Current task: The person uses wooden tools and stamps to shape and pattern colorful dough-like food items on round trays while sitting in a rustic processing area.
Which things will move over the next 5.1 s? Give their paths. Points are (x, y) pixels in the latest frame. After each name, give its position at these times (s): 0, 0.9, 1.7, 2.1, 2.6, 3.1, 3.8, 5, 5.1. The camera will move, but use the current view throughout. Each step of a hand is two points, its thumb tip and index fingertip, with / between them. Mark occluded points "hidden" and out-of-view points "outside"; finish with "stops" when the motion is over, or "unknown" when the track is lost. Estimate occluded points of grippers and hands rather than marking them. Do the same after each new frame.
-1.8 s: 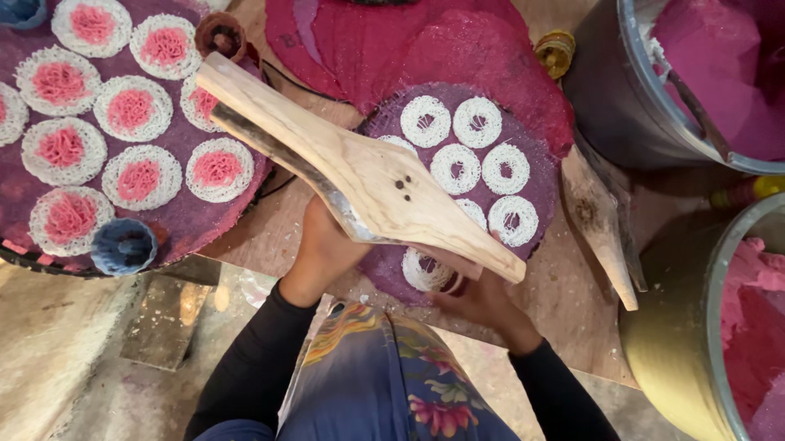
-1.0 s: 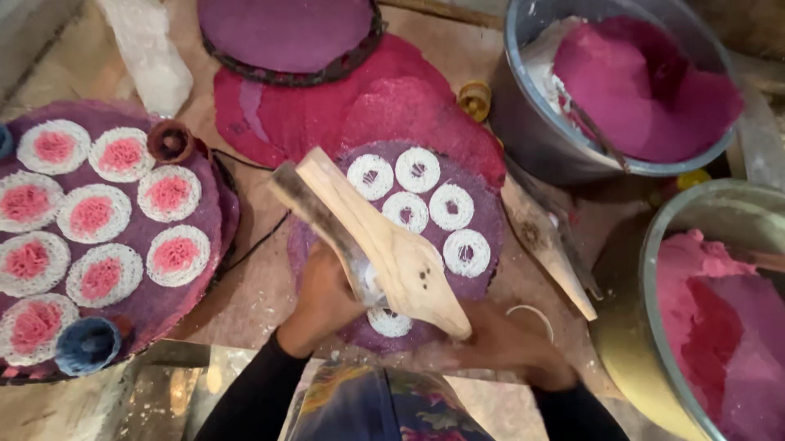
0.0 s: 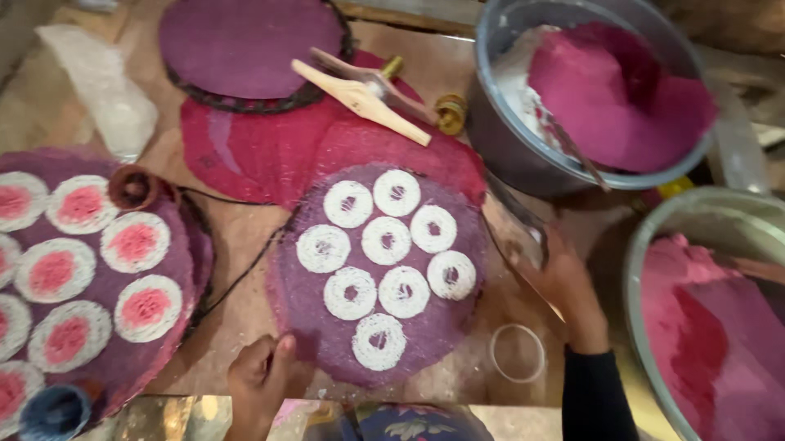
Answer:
stained wooden press half with white plunger: (521, 251) (384, 322) (372, 323) (348, 296) (327, 269) (300, 229) (294, 197) (371, 193) (370, 189)
dark wooden press half with red barrel: (527, 220) (343, 339) (342, 337) (315, 311) (305, 290) (274, 250) (276, 219) (349, 207) (348, 206)
left hand: (291, 340)/(284, 351) (193, 260)/(293, 230) (236, 269)/(266, 288) (187, 245)/(232, 265) (195, 224)/(224, 244) (140, 187)/(189, 206) (149, 165)/(184, 181) (255, 135)/(285, 156) (241, 127)/(282, 147)
right hand: (511, 256)/(539, 215) (474, 350)/(442, 354) (431, 331)/(443, 355) (428, 309)/(436, 320) (389, 271)/(411, 292) (374, 233)/(376, 246) (349, 192)/(380, 219) (423, 199)/(442, 219) (421, 198)/(436, 214)

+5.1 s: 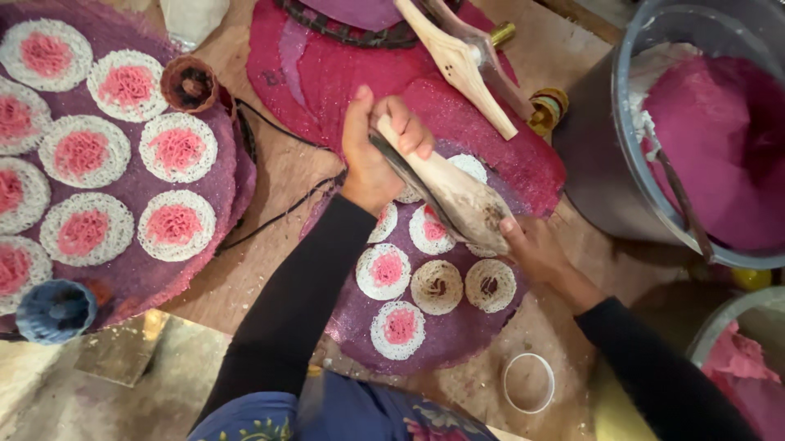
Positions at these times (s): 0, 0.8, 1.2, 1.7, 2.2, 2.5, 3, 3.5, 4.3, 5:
stained wooden press half with white plunger: (466, 202) (504, 342) outside (416, 341) (630, 376) (623, 360) (747, 428) (701, 361) (508, 275) (468, 227)
dark wooden press half with red barrel: (435, 211) (411, 363) (305, 341) outside outside outside outside outside (522, 365) (497, 307)
wooden spatula coated in pink dough: hidden outside outside outside outside outside outside outside (633, 420) outside
left hand: (358, 88)/(395, 126) (431, 326)/(436, 304) (323, 379)/(323, 333) (362, 355)/(355, 328) (575, 436)/outside (588, 405)/outside outside (694, 384)/(721, 371) (559, 312)/(534, 278) (535, 291)/(492, 228)
right hand: (504, 220)/(507, 238) (499, 255)/(535, 202) outside/(523, 422) (502, 376)/(522, 353) outside (774, 367)/(776, 373) (732, 423)/(740, 432) outside outside outside

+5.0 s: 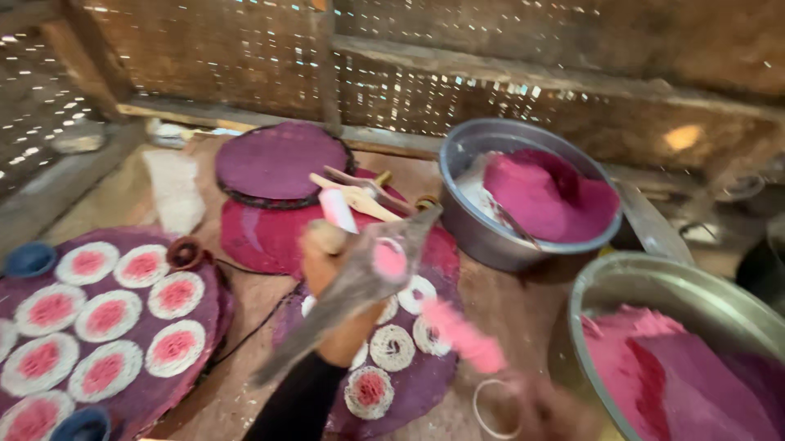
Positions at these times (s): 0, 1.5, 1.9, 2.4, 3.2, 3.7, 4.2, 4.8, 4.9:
stained wooden press half with white plunger: (329, 233) (430, 312) (383, 287) (327, 184) (330, 219) (332, 209) (521, 276) (612, 362) (612, 353)
dark wooden press half with red barrel: (368, 276) (318, 339) (349, 306) (308, 214) (309, 238) (304, 226) (455, 268) (538, 336) (536, 333)
wooden spatula coated in pink dough: (488, 358) hidden hidden hidden hidden hidden hidden (623, 438) (623, 438)
left hand: (381, 256)/(345, 231) (345, 380)/(341, 346) (376, 334)/(370, 306) (181, 172)/(243, 136) (229, 185)/(246, 198) (205, 160)/(240, 166) (392, 420)/(386, 397) (446, 399)/(447, 388) (445, 403)/(445, 394)
right hand: (536, 358)/(536, 355) (414, 375)/(429, 290) (393, 340)/(399, 264) (401, 207)/(388, 240) (380, 236)/(390, 257) (400, 245)/(398, 257) (521, 344)/(464, 331) outside/(517, 395) outside/(522, 393)

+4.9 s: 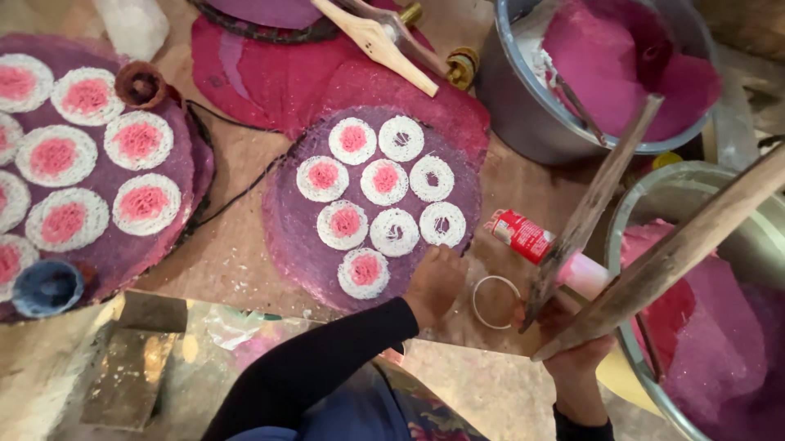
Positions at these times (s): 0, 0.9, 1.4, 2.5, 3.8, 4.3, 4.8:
stained wooden press half with white plunger: (656, 267) (331, 205) (321, 207) (358, 257) (425, 239) (416, 240) (579, 120)
dark wooden press half with red barrel: (574, 235) (293, 230) (299, 232) (325, 273) (390, 251) (382, 249) (531, 125)
round purple mesh tray with nine dough rounds: (372, 208) (351, 222) stops
left hand: (451, 284)/(453, 276) (39, 172)/(158, 99) (143, 168)/(185, 190) (213, 207)/(238, 233) (309, 172)/(325, 200) (290, 162)/(314, 197) (272, 310)/(258, 310)
right hand: (616, 353)/(536, 288) (433, 246)/(413, 247) (393, 213)/(397, 225) (425, 271)/(447, 292) (474, 253)/(486, 283) (471, 258)/(480, 263) (480, 232)/(492, 208)

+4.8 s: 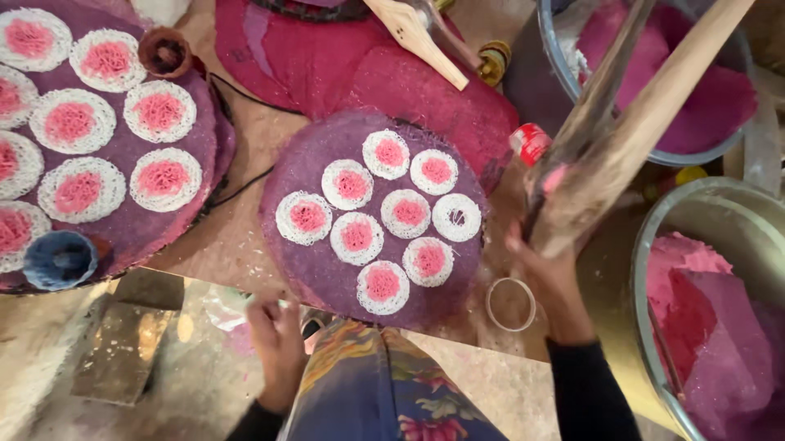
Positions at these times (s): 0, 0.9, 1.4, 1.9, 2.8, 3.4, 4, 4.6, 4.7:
stained wooden press half with white plunger: (626, 141) (561, 167) (536, 288) (499, 267) (375, 257) (372, 256) (532, 241) (528, 223) (525, 205)
dark wooden press half with red barrel: (574, 141) (519, 182) (527, 260) (480, 242) (372, 271) (364, 265) (556, 279) (552, 249) (549, 231)
round purple mesh tray with nine dough rounds: (374, 218) (387, 247) (401, 210) (387, 206) stops
left hand: (294, 301)/(279, 300) (279, 305)/(291, 306) (311, 151)/(309, 152) (373, 131)/(364, 91) (265, 198)/(289, 231) (245, 185)/(279, 220) (290, 262)/(265, 235) (303, 264)/(273, 240) (306, 262)/(274, 238)
right hand: (509, 242)/(523, 219) (501, 253)/(503, 237) (439, 316)/(447, 318) (451, 345)/(462, 327) (456, 259)/(481, 290) (449, 264)/(460, 272) (519, 294)/(550, 299) (500, 210)/(508, 203) (491, 194)/(496, 192)

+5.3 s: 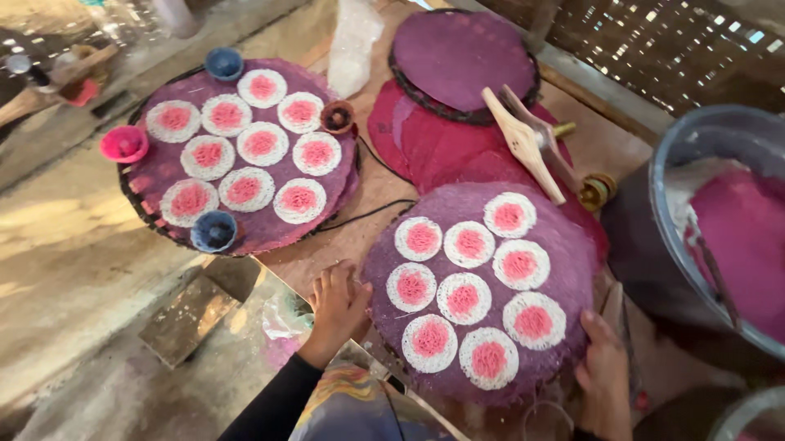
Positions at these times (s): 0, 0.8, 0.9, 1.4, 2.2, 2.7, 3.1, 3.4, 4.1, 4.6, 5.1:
round purple mesh tray with nine dough rounds: (478, 292) (256, 126) (236, 121) (218, 127) (230, 133) stops
small yellow fluted cup: (591, 198) (591, 198) (591, 198) (591, 198) (588, 191) (576, 202) (492, 252) (411, 269) (367, 294) (318, 303) (307, 291)
small red fluted cup: hidden hidden hidden hidden hidden hidden (502, 230) (408, 247) (220, 171) (157, 184) (157, 184)
small green fluted cup: hidden hidden hidden hidden hidden hidden (509, 231) (415, 246) (224, 166) (156, 161) (210, 65)
small mustard-yellow fluted cup: hidden hidden hidden hidden (580, 155) (548, 194) (518, 229) (421, 242) (224, 159) (151, 149) (217, 42)
left hand: (367, 291)/(351, 267) (83, 194)/(74, 162) (68, 162)/(92, 160) (100, 173)/(94, 157) (370, 276)/(387, 250) (383, 294)/(403, 273) (413, 267)/(424, 243) (382, 224)/(407, 224) (292, 273)/(326, 266) (222, 290)/(266, 270) (190, 258)/(255, 242)
right hand: (587, 315)/(576, 307) (405, 137)/(396, 133) (365, 127)/(358, 127) (326, 126)/(332, 128) (557, 172)/(571, 158) (577, 175)/(590, 170) (510, 220)/(507, 204) (423, 228)/(411, 218) (223, 145)/(212, 135) (149, 140)/(138, 137) (224, 31)/(228, 26)

